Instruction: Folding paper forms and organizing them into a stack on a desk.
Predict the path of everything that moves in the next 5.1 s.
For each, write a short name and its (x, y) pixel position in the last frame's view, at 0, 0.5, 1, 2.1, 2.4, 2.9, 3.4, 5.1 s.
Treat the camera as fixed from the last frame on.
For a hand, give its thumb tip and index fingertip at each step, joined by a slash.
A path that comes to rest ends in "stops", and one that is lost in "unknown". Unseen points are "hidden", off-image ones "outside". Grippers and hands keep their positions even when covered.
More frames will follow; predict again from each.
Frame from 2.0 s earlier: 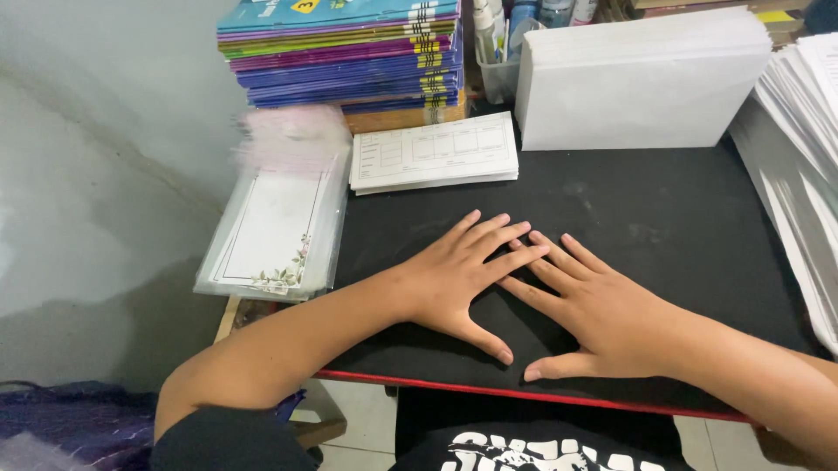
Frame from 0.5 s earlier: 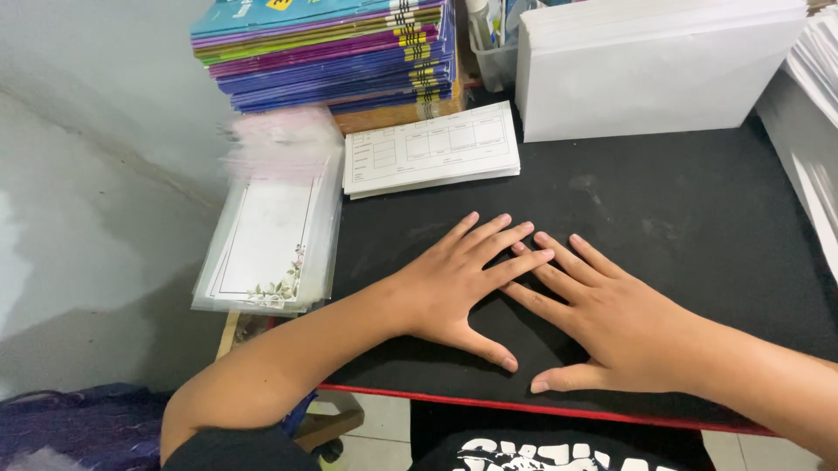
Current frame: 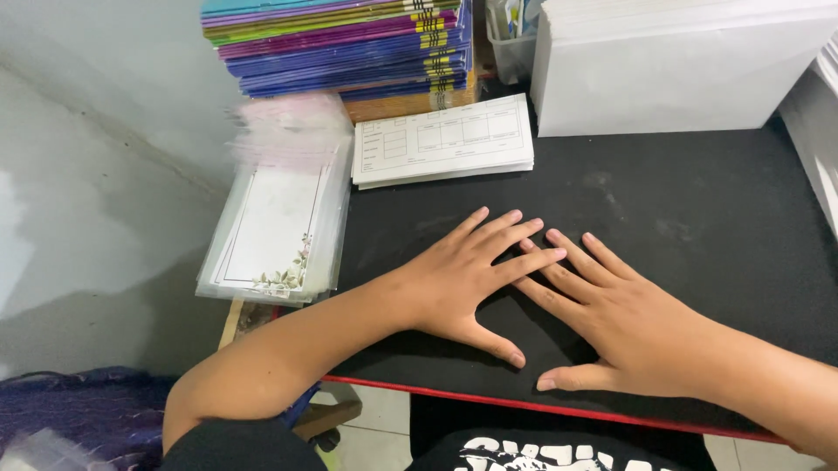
white envelope: (670, 81) (670, 81) (670, 81) (670, 81) (670, 81) (670, 81) (670, 81) (723, 44)
left hand: (518, 367)/(562, 251) (517, 366)/(559, 253) (517, 365)/(559, 253) (517, 366)/(560, 251) (515, 367)/(559, 251) (516, 367)/(560, 251) (516, 367)/(558, 254) (589, 21)/outside
right hand: (538, 390)/(514, 276) (538, 389)/(513, 277) (538, 391)/(512, 275) (535, 389)/(507, 275) (535, 390)/(508, 276) (536, 390)/(508, 276) (537, 392)/(510, 278) (531, 355)/(520, 249)

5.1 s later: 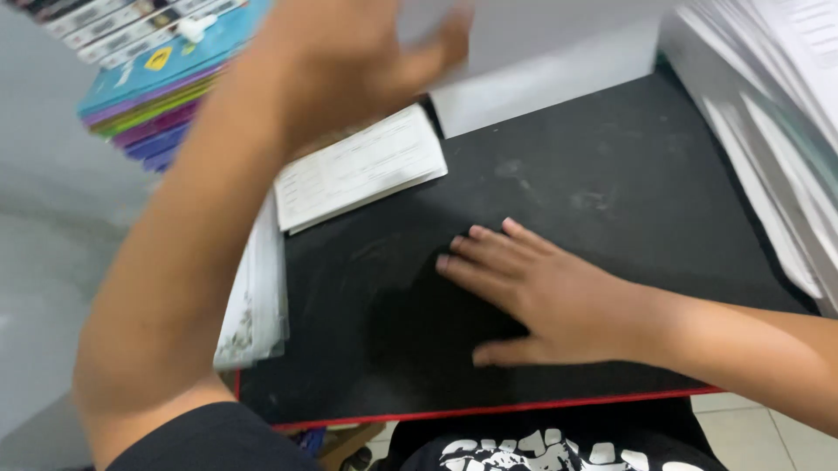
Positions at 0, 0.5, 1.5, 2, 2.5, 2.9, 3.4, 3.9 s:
white envelope: (543, 33) (455, 352) (549, 56) (552, 58) (568, 107) (580, 145) stops
left hand: (421, 37)/(475, 5) (417, 297)/(397, 298) (519, 36)/(487, 38) (512, 30)/(487, 26) unknown
right hand: (476, 362)/(442, 260) (472, 308)/(463, 181) (480, 354)/(472, 331) (482, 341)/(476, 318) (485, 347)/(478, 325) (487, 350)/(481, 329) (491, 355)/(486, 332) (493, 356)/(484, 330)

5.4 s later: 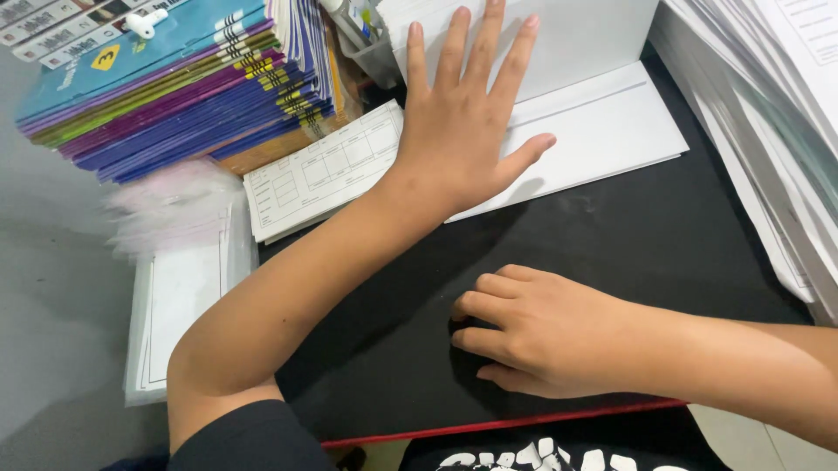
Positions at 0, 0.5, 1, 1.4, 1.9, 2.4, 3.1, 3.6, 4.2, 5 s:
white envelope: (540, 50) (575, 137) (560, 132) (562, 136) hidden hidden hidden hidden hidden hidden
white envelope: hidden (527, 42) (527, 42) (527, 42) (564, 128) (562, 131) (558, 137) (563, 139) hidden hidden
white envelope: hidden hidden hidden hidden (527, 40) (527, 40) (527, 40) (543, 36) (558, 125) (560, 120)
left hand: (557, 135)/(535, 22) (552, 177)/(557, 95) (532, 197)/(537, 109) (529, 104)/outside (545, 186)/(525, 142) (494, 112)/(493, 120) (555, 154)/(502, 111) (522, 114)/(525, 7) (510, 110)/(495, 102) (548, 147)/(493, 101)

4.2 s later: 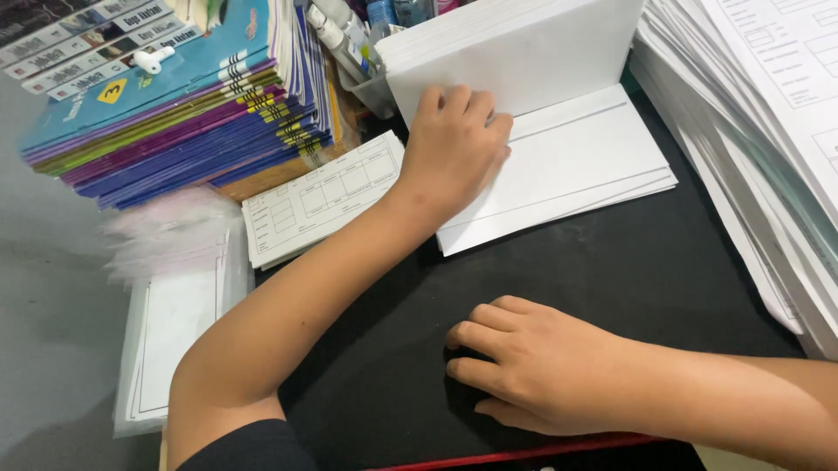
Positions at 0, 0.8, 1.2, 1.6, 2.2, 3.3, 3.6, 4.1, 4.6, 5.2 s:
white envelope: (521, 63) (521, 63) (521, 63) (522, 95) (546, 158) (548, 153) (550, 153) (550, 157) hidden hidden
white envelope: hidden hidden hidden hidden (512, 88) (512, 88) (512, 88) (512, 88) (564, 123) (548, 157)
left hand: (501, 142)/(486, 135) (538, 177)/(484, 133) (524, 118)/(494, 63) (519, 152)/(503, 53) (463, 139)/(491, 147) (512, 160)/(483, 130) (493, 145)/(490, 131) (501, 104)/(466, 73) (515, 130)/(522, 107) (469, 102)/(493, 126)

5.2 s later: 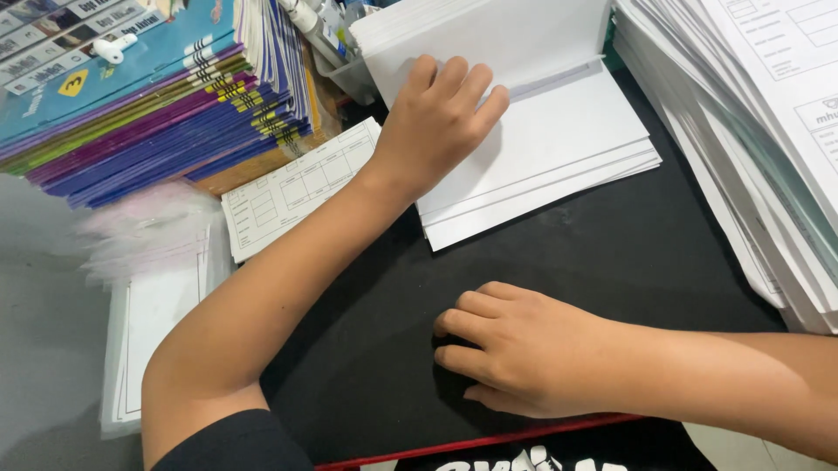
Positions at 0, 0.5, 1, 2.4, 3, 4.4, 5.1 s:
white envelope: (495, 46) (495, 46) (495, 46) (532, 126) stops
left hand: (449, 83)/(474, 107) (524, 160)/(463, 123) (524, 163)/(476, 103) (489, 146)/(467, 147) (535, 166)/(490, 95) (482, 95)/(474, 12) (471, 84)/(484, 10)

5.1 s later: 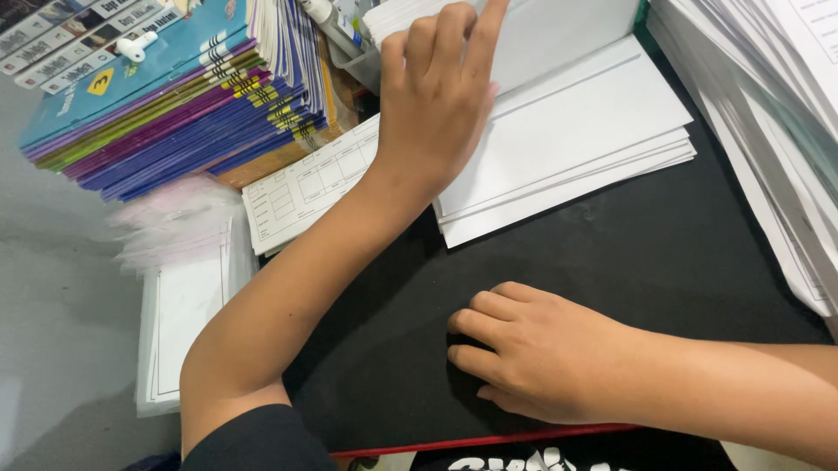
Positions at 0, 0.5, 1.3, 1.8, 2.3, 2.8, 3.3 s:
white envelope: (526, 39) (562, 112) (561, 105) (569, 110) (568, 124) hidden hidden
white envelope: hidden (524, 33) (524, 33) (524, 33) (543, 18) (565, 139) (571, 127)
left hand: (487, 75)/outside (539, 157)/(508, 133) (554, 163)/(513, 76) (552, 120)/(521, 39) (499, 71)/(510, 22) (538, 175)/(517, 149) (557, 157)/(535, 117)
right hand: (486, 396)/(461, 355) (484, 393)/(465, 353) (485, 394)/(462, 354) (485, 395)/(464, 354) (491, 400)/(471, 359) (490, 419)/(467, 380) (498, 415)/(472, 388)

